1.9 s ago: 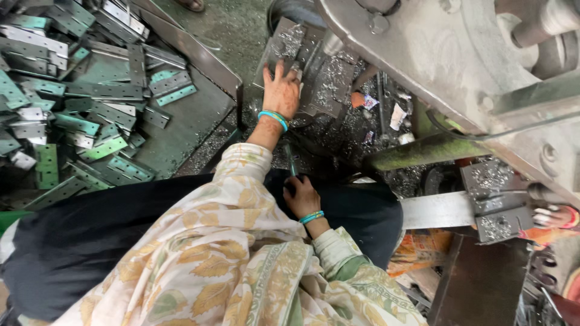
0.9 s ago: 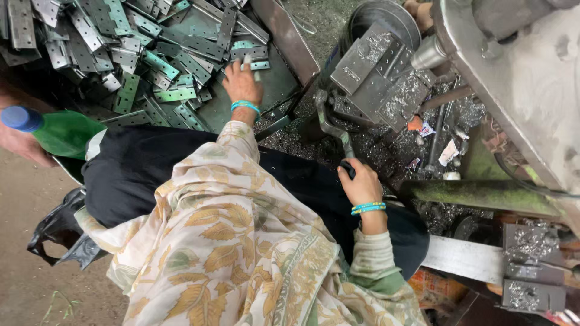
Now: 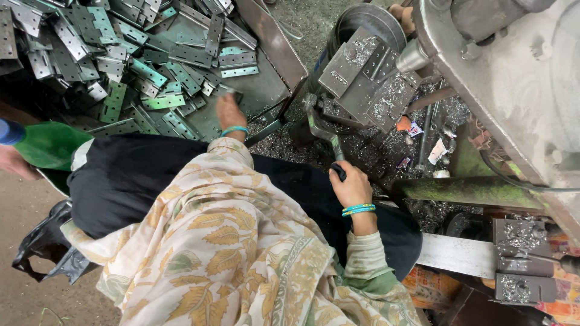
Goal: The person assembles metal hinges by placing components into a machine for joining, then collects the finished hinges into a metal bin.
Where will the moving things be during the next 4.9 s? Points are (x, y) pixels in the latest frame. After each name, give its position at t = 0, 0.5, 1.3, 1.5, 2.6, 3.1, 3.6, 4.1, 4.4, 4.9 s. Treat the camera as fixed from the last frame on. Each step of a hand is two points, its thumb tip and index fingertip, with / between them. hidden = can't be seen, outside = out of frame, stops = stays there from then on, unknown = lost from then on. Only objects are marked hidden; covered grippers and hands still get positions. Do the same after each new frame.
metal lever with black grip: (333, 138) (332, 136) (331, 135) (332, 135) (332, 136) (338, 146) (344, 147) (345, 150) (339, 149) (336, 146)
long steel hinge: (231, 92) (228, 90) (241, 94) (240, 95) (239, 93) (242, 69) (355, 90) (352, 104) (356, 94) (363, 84)
left hand: (235, 108)/(233, 93) (230, 92)/(235, 80) (238, 97)/(241, 84) (245, 103)/(239, 84) (237, 106)/(221, 83) (249, 88)/(232, 57) (350, 98)/(356, 73) (337, 125)/(342, 108) (343, 109)/(348, 97) (351, 103)/(350, 94)

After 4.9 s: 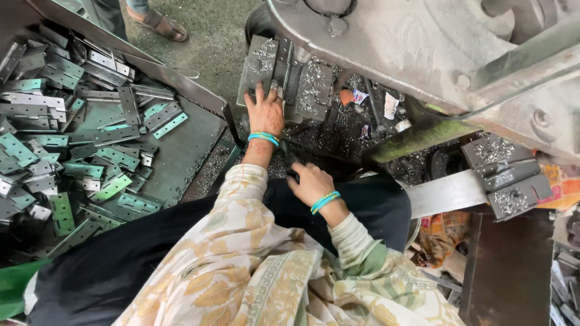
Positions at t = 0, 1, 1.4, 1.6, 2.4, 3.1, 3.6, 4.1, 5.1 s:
metal lever with black grip: (285, 149) (287, 158) (287, 166) (285, 158) (286, 155) (290, 160) (290, 160) (285, 155) (281, 159)
long steel hinge: (285, 80) (286, 75) (291, 72) (285, 67) (285, 82) (273, 128) (279, 104) (282, 92) (282, 73)
left hand: (281, 103)/(278, 94) (283, 93)/(280, 83) (284, 88)/(282, 76) (278, 95)/(279, 80) (279, 107)/(279, 90) (270, 134)/(268, 124) (268, 117)/(264, 98) (275, 115)/(273, 107) (280, 94)/(276, 89)
right hand: (290, 181)/(295, 171) (290, 191)/(293, 179) (287, 199)/(291, 194) (285, 185)/(292, 181) (282, 182)/(292, 173) (303, 152)/(313, 128) (294, 122)/(293, 112) (288, 178)/(291, 156) (285, 195)/(284, 185)

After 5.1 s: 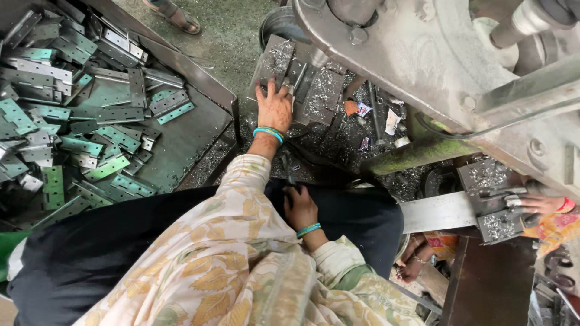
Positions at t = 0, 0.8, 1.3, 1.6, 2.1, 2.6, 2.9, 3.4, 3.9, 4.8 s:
metal lever with black grip: (285, 163) (292, 160) (287, 167) (288, 168) (275, 159) (273, 143) (278, 147) (288, 163) (294, 163) (293, 159)
long steel hinge: (298, 80) (301, 73) (302, 66) (303, 65) (302, 72) stops
steel hinge with holes: (171, 106) (171, 106) (171, 106) (171, 106) (171, 106) (176, 103) (185, 123) (192, 142) (262, 123) (294, 102)
left hand: (293, 100)/(289, 95) (293, 96)/(291, 86) (294, 91)/(292, 83) (296, 90)/(294, 78) (193, 112)/(179, 98) (177, 120)/(172, 106) (181, 131)/(181, 121) (191, 142)/(181, 139) (259, 131)/(262, 114) (289, 130)/(291, 112)
right hand: (285, 198)/(285, 188) (289, 190)/(293, 178) (285, 193)/(287, 182) (287, 194)/(286, 185) (292, 190)/(293, 176) (293, 185)/(293, 171) (292, 188)/(292, 174) (288, 193)/(289, 181) (288, 191)/(289, 176) (287, 184)/(288, 171)

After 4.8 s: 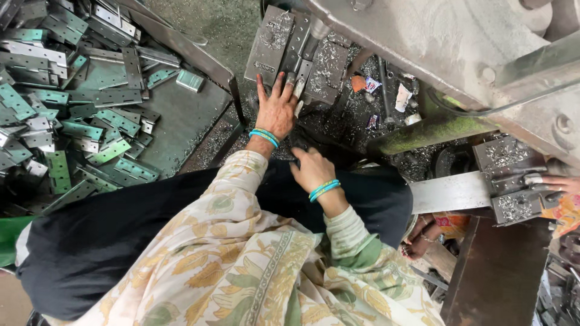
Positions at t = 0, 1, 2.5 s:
metal lever with black grip: (295, 140) (283, 116) (283, 116)
steel hinge with holes: (297, 77) (341, 130) (363, 196)
left hand: (293, 108)/(295, 88) (328, 172)/(339, 154) (350, 200)/(354, 186)
right hand: (293, 166)/(294, 151) (343, 139)/(341, 130) (362, 204)/(365, 201)

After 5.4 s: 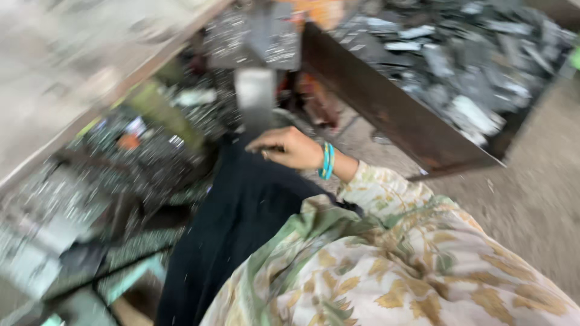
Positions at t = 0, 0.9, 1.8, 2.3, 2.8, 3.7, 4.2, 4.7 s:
small folded shiny hinge: outside outside outside (122, 323) (177, 209) hidden hidden hidden
left hand: (116, 294)/(103, 303) outside outside (133, 321)/outside (131, 310)/outside outside outside outside
right hand: (265, 155)/(249, 149) (110, 313)/(74, 321) (113, 309)/(76, 313) (154, 274)/(147, 255) (170, 200)/(167, 206) (131, 226)/(107, 207) (79, 302)/(48, 300) (107, 321)/(73, 323)

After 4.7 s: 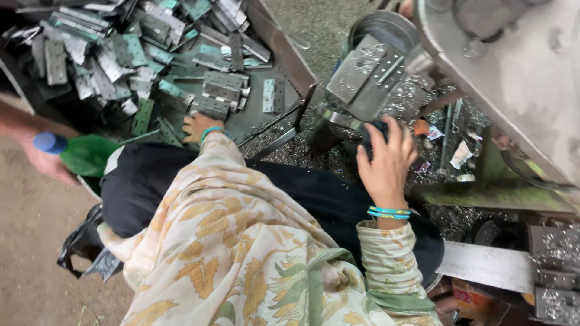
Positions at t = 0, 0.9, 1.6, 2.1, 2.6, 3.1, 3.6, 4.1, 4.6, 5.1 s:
metal lever with black grip: (358, 127) (356, 147) (353, 154) (350, 154) (343, 160) (339, 167) (335, 170) (333, 167) (337, 160) (340, 159)
long steel hinge: (195, 127) (339, 91) (371, 109) (377, 93) (379, 92) (382, 85) (381, 89) (381, 84) (383, 85) (385, 81)
left hand: (210, 127)/(197, 121) (332, 103)/(338, 98) (349, 131)/(352, 114) (352, 114)/(351, 110) (356, 114)/(356, 107) (358, 110)/(356, 100) (360, 105)/(358, 98) (357, 97)/(361, 90) (358, 100)/(365, 90) (365, 99)/(360, 93)
right hand: (359, 148)/(367, 126) (364, 176)/(379, 153) (358, 178)/(375, 153) (356, 172)/(380, 149) (341, 200)/(361, 181) (334, 215)/(352, 191) (328, 218)/(346, 192) (327, 215)/(346, 190) (333, 207)/(351, 183) (338, 206)/(356, 180)

